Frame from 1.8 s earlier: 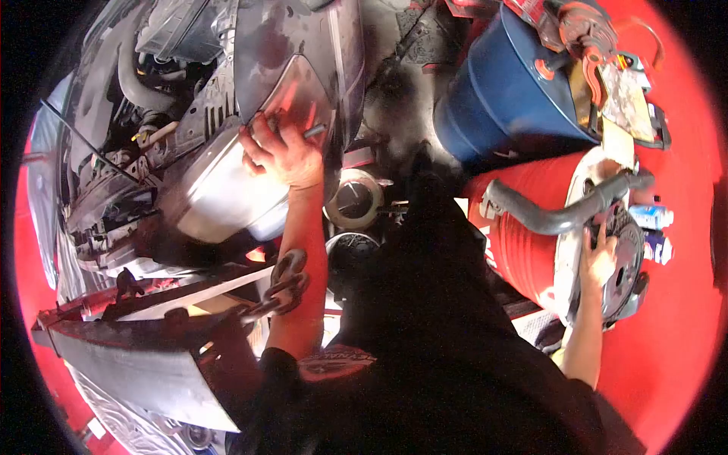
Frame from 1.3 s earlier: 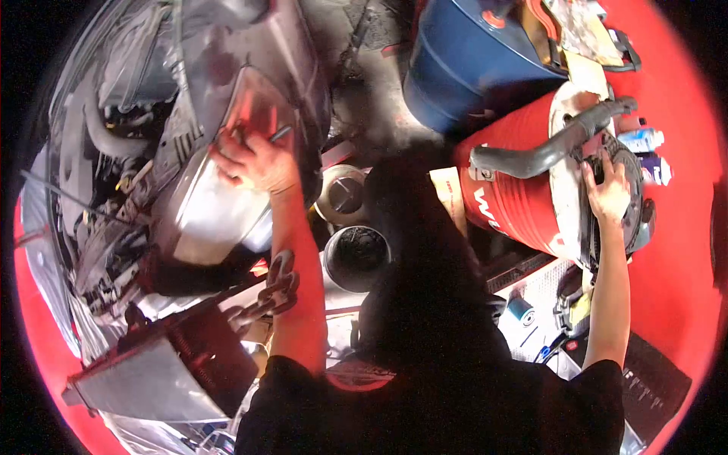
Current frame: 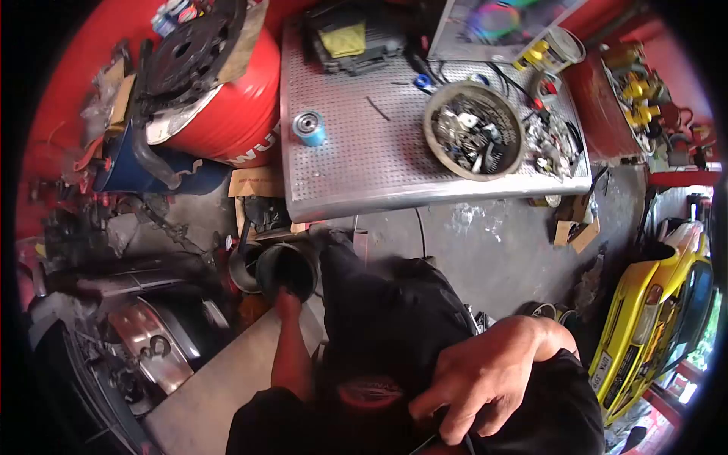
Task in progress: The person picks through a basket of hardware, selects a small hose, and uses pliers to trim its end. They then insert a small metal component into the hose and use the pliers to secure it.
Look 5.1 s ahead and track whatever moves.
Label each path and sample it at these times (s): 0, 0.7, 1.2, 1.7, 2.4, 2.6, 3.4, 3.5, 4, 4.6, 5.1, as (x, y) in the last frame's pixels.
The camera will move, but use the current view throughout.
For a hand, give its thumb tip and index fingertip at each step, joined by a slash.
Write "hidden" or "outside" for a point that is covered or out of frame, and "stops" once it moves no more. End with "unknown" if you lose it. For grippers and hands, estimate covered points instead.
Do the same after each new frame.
black rubber hose: hidden hidden hidden hidden (536, 181) (541, 209) (523, 191) (515, 178) (504, 159) (532, 153) (538, 165)
left hand: (289, 292)/(286, 289) (345, 288)/(342, 289) (362, 218)/(356, 215) (379, 221)/(372, 222) (521, 181)/(514, 169) (469, 126)/(465, 100) (473, 125)/(472, 109) (489, 126)/(488, 111) (508, 141)/(507, 136) (500, 159)/(491, 171) (521, 177)/(506, 191)
right hand: (472, 440)/(445, 441) (644, 367)/(636, 374) (653, 167)/(633, 181) (668, 188)/(643, 184) (542, 169)/(530, 179) (539, 190)/(529, 201) (511, 186)/(505, 184) (505, 172)/(500, 169) (495, 158)/(495, 151) (540, 149)/(529, 152) (536, 160)/(524, 162)

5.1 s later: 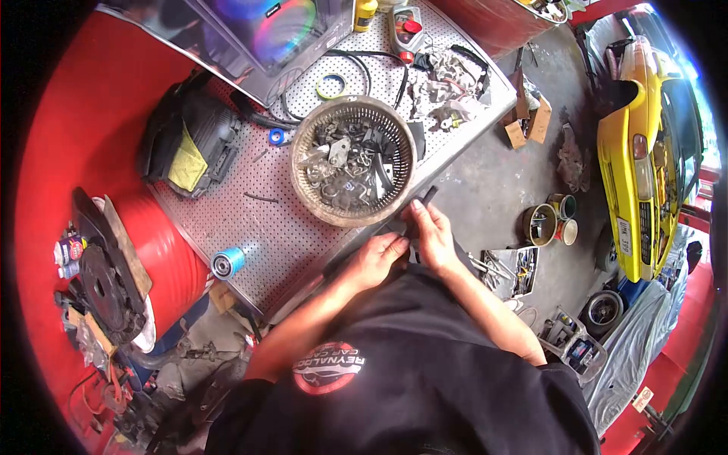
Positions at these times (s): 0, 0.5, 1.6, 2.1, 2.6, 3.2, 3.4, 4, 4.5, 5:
black rubber hose: (422, 207) (506, 199) (540, 178) (542, 130) (556, 99) (568, 104) (567, 106) (565, 112) (568, 115) (563, 119)
small metal fitting: hidden hidden hidden (465, 97) (538, 94) (538, 102) (541, 101) hidden hidden (546, 113)
left hand: (407, 240)/(403, 255) (506, 212)/(508, 192) (438, 114)/(436, 116) (469, 98)/(470, 97) (534, 100)/(536, 89) (535, 105)/(531, 99) (540, 103)/(536, 99) (549, 113)/(554, 103) (556, 118)/(559, 106) (547, 117)/(546, 108)
right hand: (417, 203)/(404, 214) (501, 200)/(496, 195) (531, 178)/(528, 187) (535, 130)/(533, 139) (551, 107)/(542, 102) (561, 101)/(548, 88) (560, 99)/(547, 89) (555, 106)/(543, 90) (558, 114)/(546, 91) (553, 113)/(543, 109)

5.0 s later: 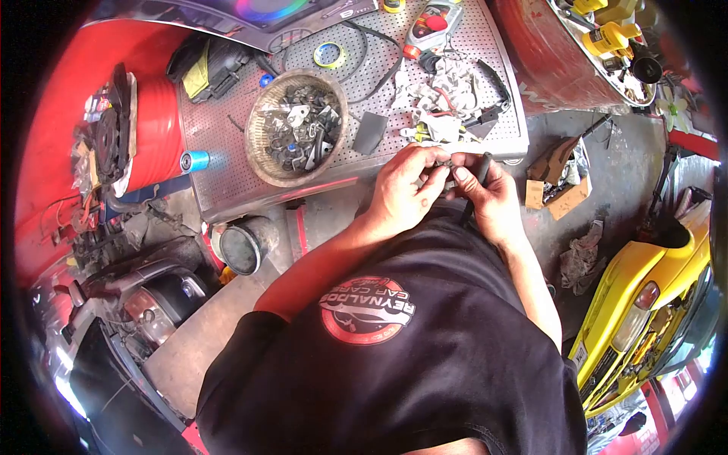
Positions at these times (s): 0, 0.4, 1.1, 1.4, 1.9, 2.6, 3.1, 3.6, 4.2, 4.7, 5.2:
black rubber hose: (477, 185) (480, 190) (481, 202) (460, 213) hidden hidden hidden hidden hidden (131, 302) (114, 280)
left hand: (441, 170)/(443, 157) (448, 174)/(451, 166) (452, 197)/(453, 185) (432, 214)/(425, 204) (245, 194)/(245, 191) (245, 178)/(240, 171) (241, 201)/(238, 198) (249, 195)/(247, 192) stops
right hand: (457, 169)/(452, 159) (464, 170)/(458, 168) (464, 183)/(461, 187) (435, 197)/(438, 208) (441, 227)/(442, 222) (151, 311)/(153, 312) (105, 277)/(100, 273) (112, 284)/(116, 277) (115, 318)/(124, 304) (117, 318)/(118, 316) (111, 292)/(112, 283)

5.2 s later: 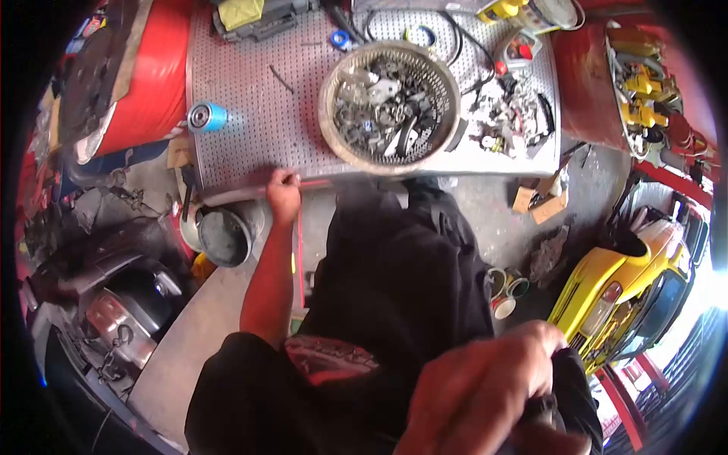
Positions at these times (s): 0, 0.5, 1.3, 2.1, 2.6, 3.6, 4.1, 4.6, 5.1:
black rubber hose: (539, 409) (531, 403) (468, 328) (394, 272) (353, 232) (479, 144) hidden hidden hidden
small metal fitting: hidden hidden hidden hidden hidden hidden hidden (434, 209) (457, 288)
left hand: (294, 177)/(292, 172) (303, 231)/(300, 232) (293, 180)/(294, 175) (300, 140)/(303, 133) (342, 200)/(356, 186) (476, 186)/(474, 176) (444, 181)/(446, 174) (442, 202)/(442, 196) (458, 288)/(465, 282)
right hand: (591, 408)/(423, 443) (521, 427)/(498, 426) (429, 349)/(426, 317) (417, 234)/(385, 219) (370, 199)/(355, 188) (480, 141)/(480, 135) (482, 148)/(482, 142) (458, 258)/(444, 247) (469, 317)/(469, 296)

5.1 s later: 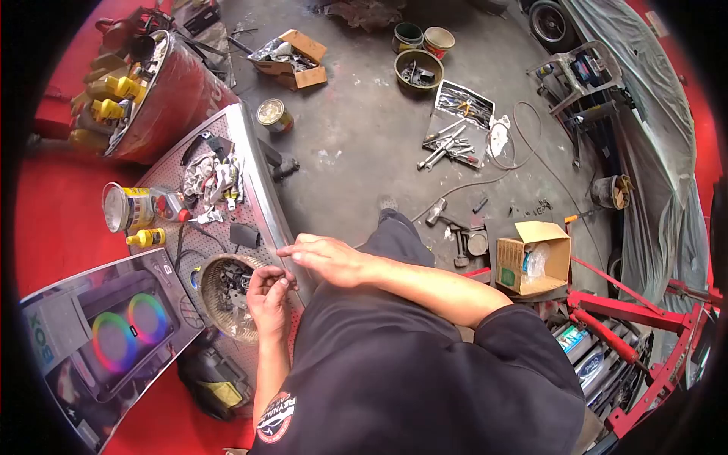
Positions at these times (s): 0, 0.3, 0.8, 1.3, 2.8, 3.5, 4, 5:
black rubber hose: hidden hidden hidden hidden (312, 149) (255, 137) (213, 129) (220, 108)
small metal fitting: (284, 276) (292, 254) (289, 241) (295, 256) hidden hidden hidden (192, 137)
short black hose piece: hidden (301, 251) (304, 231) (312, 245) hidden hidden (212, 137) (216, 117)
left hand: (283, 278)/(278, 270) (291, 258)/(286, 252) (288, 246)/(284, 235) (288, 264)/(293, 250) (293, 163)/(283, 161) (226, 222)/(226, 223) (221, 216)/(219, 219) (192, 144)/(190, 137)
right hand: (297, 263)/(286, 261) (309, 255)/(291, 245) (310, 234)/(293, 233) (318, 247)/(302, 246) (295, 154)/(299, 166) (242, 146)/(252, 154) (211, 139)/(214, 135) (216, 110)/(217, 117)

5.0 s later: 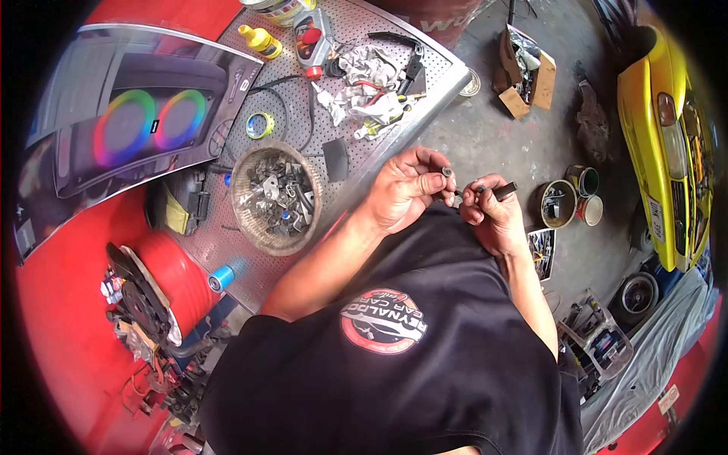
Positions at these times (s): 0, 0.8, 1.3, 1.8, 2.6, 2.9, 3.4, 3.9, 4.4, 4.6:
black rubber hose: (491, 193) (504, 186) (507, 178) (508, 178) (508, 181) (506, 180) (511, 188) (508, 217) (462, 222) (397, 221)
small metal fitting: (446, 172) (466, 170) (473, 174) (473, 175) (474, 172) (474, 173) (475, 182) (491, 219) hidden hidden
short black hose piece: (479, 189) (488, 181) (490, 177) (491, 177) (491, 177) (492, 178) hidden hidden hidden hidden
left hand: (437, 181)/(444, 165) (459, 178)/(457, 162) (465, 184)/(465, 167) (463, 182)/(462, 170) (463, 171)/(471, 165) (462, 175)/(469, 167) (466, 182)/(473, 176) (487, 224)/(489, 215) (430, 236)/(426, 227) (370, 238)/(363, 230)
right hand: (488, 194)/(478, 185) (498, 184)/(489, 178) (504, 175)/(486, 177) (505, 173)/(488, 177) (502, 174)/(488, 179) (498, 176)/(487, 177) (499, 182)/(488, 189) (502, 217)/(493, 214) (436, 221)/(435, 211) (380, 222)/(379, 218)

